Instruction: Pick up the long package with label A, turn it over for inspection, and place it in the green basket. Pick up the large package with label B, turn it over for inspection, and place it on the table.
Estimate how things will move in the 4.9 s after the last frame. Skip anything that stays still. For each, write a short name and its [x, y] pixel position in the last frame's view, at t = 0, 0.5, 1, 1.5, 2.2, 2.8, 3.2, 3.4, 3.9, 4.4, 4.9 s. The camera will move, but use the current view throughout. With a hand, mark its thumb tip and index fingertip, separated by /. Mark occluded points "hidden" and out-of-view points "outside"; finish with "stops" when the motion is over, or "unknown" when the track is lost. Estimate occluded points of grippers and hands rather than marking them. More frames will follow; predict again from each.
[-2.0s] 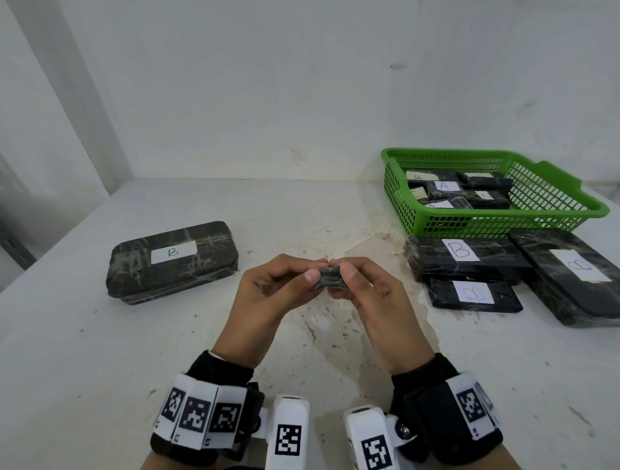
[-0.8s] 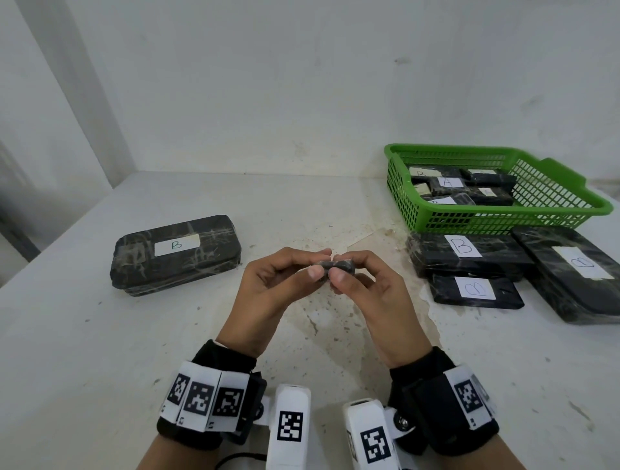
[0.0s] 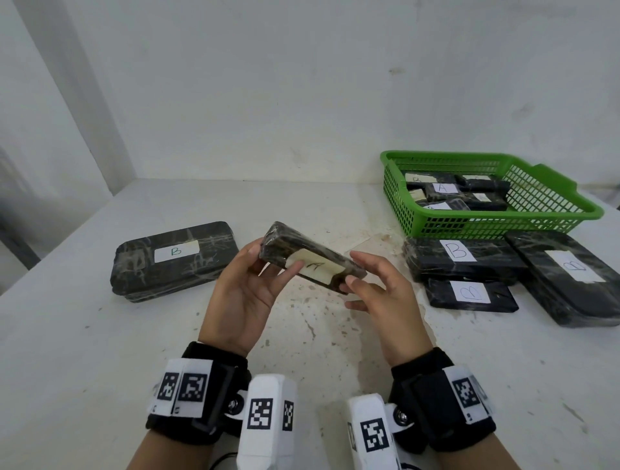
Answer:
long black package labeled A: [313, 260] [330, 259] [528, 155] [525, 184] [503, 208] [496, 211] stops
large black package with green B label: [174, 259] [174, 259] [174, 259] [174, 259] [174, 259] [174, 259] [174, 259] [174, 259] [191, 254] [212, 236] [301, 234]
left hand: [259, 248]/[276, 241] [275, 250]/[289, 246] [392, 195]/[398, 202] [401, 199]/[389, 191] [401, 198]/[402, 189] [401, 197]/[400, 191] [369, 222]/[373, 218] [294, 234]/[296, 235] [171, 255]/[126, 259] [172, 238]/[156, 250] [265, 241]/[248, 225]
right hand: [351, 278]/[351, 254] [379, 257]/[387, 251] [571, 150]/[586, 147] [548, 172]/[560, 171] [539, 209]/[537, 205] [535, 201]/[535, 200] [519, 177]/[509, 188] [452, 201]/[447, 204] [301, 274]/[295, 270] [296, 257]/[291, 269] [346, 223]/[321, 227]

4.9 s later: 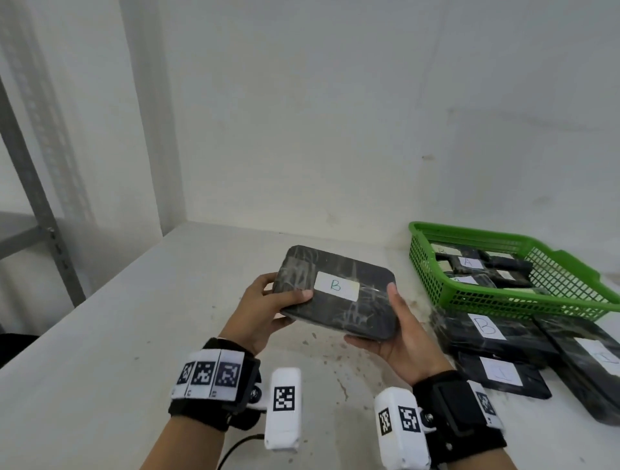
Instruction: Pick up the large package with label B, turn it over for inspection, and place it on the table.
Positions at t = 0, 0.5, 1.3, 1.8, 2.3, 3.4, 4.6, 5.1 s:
large black package with green B label: [336, 292] [340, 307] [340, 328] [339, 333] [342, 336] [340, 302] [345, 302] [346, 307]
left hand: [313, 297]/[293, 279] [305, 285]/[318, 292] [314, 286]/[326, 294] [317, 291]/[323, 305] [327, 305]/[325, 312] [320, 311]/[322, 294] [339, 317]/[322, 287] [330, 307]/[316, 281]
right hand: [388, 289]/[360, 289] [378, 309]/[367, 294] [392, 292]/[372, 292] [380, 298]/[370, 302] [364, 309]/[380, 305] [364, 318]/[382, 287] [358, 324]/[384, 286] [376, 303]/[381, 292]

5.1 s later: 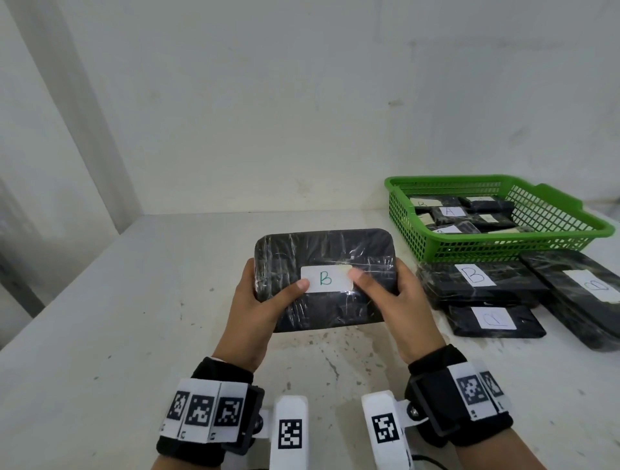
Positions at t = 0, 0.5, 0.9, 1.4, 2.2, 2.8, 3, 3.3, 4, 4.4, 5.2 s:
large black package with green B label: [325, 279] [333, 272] [323, 268] [322, 274] [334, 275] [324, 274] [326, 273] [326, 270] [319, 284] [317, 287] [332, 301]
left hand: [304, 283]/[286, 257] [257, 250]/[295, 250] [267, 263]/[280, 260] [283, 268]/[280, 273] [307, 285]/[286, 274] [306, 287]/[277, 258] [298, 276]/[265, 242] [280, 274]/[265, 248] [267, 259]/[282, 268] [270, 258]/[281, 265] [292, 263]/[292, 277]
right hand: [354, 270]/[359, 257] [373, 261]/[375, 235] [383, 250]/[356, 251] [377, 251]/[359, 259] [358, 273]/[368, 261] [360, 273]/[361, 247] [368, 261]/[363, 247] [369, 267]/[384, 232] [363, 267]/[353, 264] [364, 267]/[351, 266] [359, 268]/[356, 267]

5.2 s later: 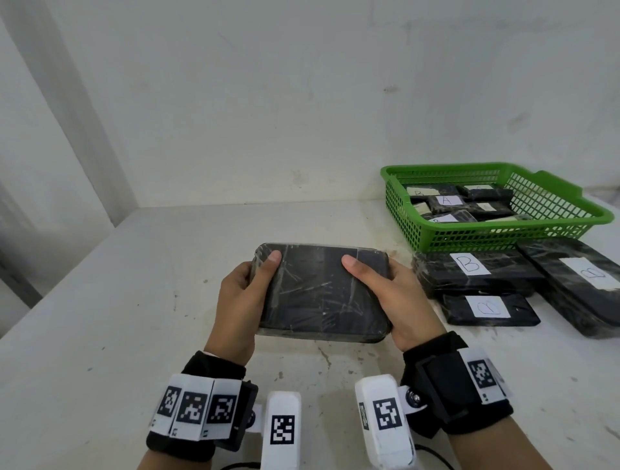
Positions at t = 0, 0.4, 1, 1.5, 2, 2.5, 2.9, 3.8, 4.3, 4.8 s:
large black package with green B label: [323, 292] [321, 288] [302, 271] [310, 266] [308, 276] [311, 279] [317, 277] [304, 262] [319, 249] [313, 265]
left hand: [281, 253]/[283, 268] [305, 277]/[284, 259] [275, 257]/[265, 250] [261, 247]/[269, 243] [276, 253]/[271, 251] [289, 263]/[272, 252] [299, 267]/[276, 253] [279, 272]/[259, 246] [267, 257]/[275, 241] [295, 270]/[292, 257]
right hand: [349, 257]/[348, 257] [337, 270]/[357, 253] [330, 299]/[340, 256] [329, 292]/[348, 247] [361, 245]/[339, 256] [341, 257]/[340, 256] [336, 267]/[346, 255] [377, 242]/[358, 243] [376, 238]/[347, 236] [353, 250]/[338, 252]

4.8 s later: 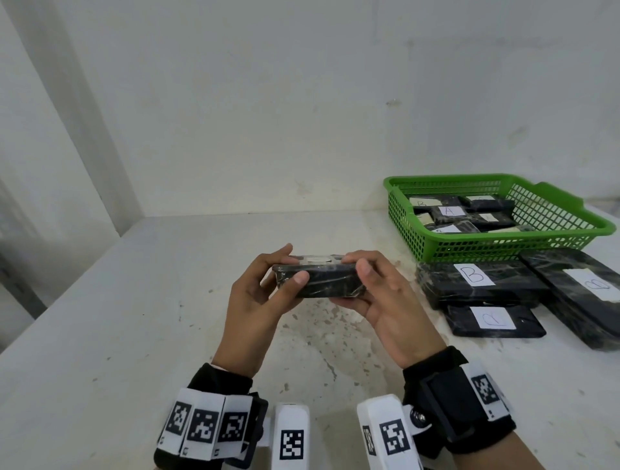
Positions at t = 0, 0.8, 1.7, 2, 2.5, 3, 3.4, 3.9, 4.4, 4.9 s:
large black package with green B label: [321, 276] [330, 278] [327, 254] [330, 253] [322, 263] [327, 266] [334, 271] [332, 277] [337, 277] [340, 279]
left hand: [304, 281]/[300, 268] [313, 292]/[304, 268] [301, 289]/[290, 266] [303, 292]/[281, 247] [287, 262]/[293, 230] [307, 282]/[301, 256] [305, 282]/[308, 259] [309, 288]/[309, 262] [314, 290]/[309, 260] [319, 290]/[313, 264]
right hand: [361, 262]/[346, 263] [348, 274]/[350, 269] [352, 283]/[388, 228] [354, 278]/[363, 241] [353, 287]/[360, 247] [356, 263]/[352, 229] [358, 269]/[351, 256] [363, 258]/[352, 262] [338, 272]/[351, 262] [341, 279]/[354, 262]

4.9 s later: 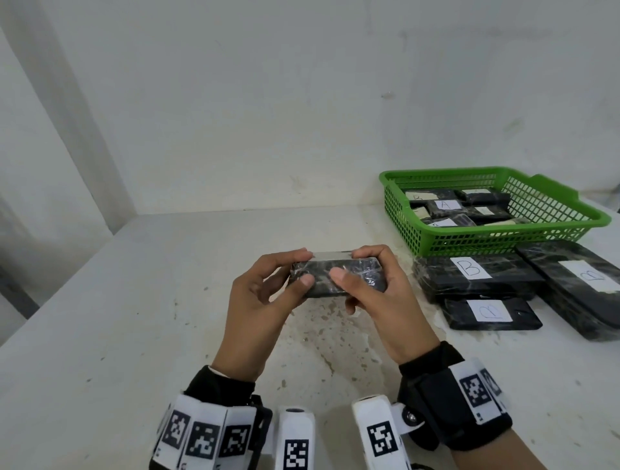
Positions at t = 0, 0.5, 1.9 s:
large black package with green B label: [336, 273] [319, 251] [555, 381]
left hand: [315, 285]/[308, 259] [275, 253]/[268, 243] [527, 425]/[504, 366]
right hand: [337, 274]/[350, 256] [374, 250]/[378, 226] [615, 384]/[613, 364]

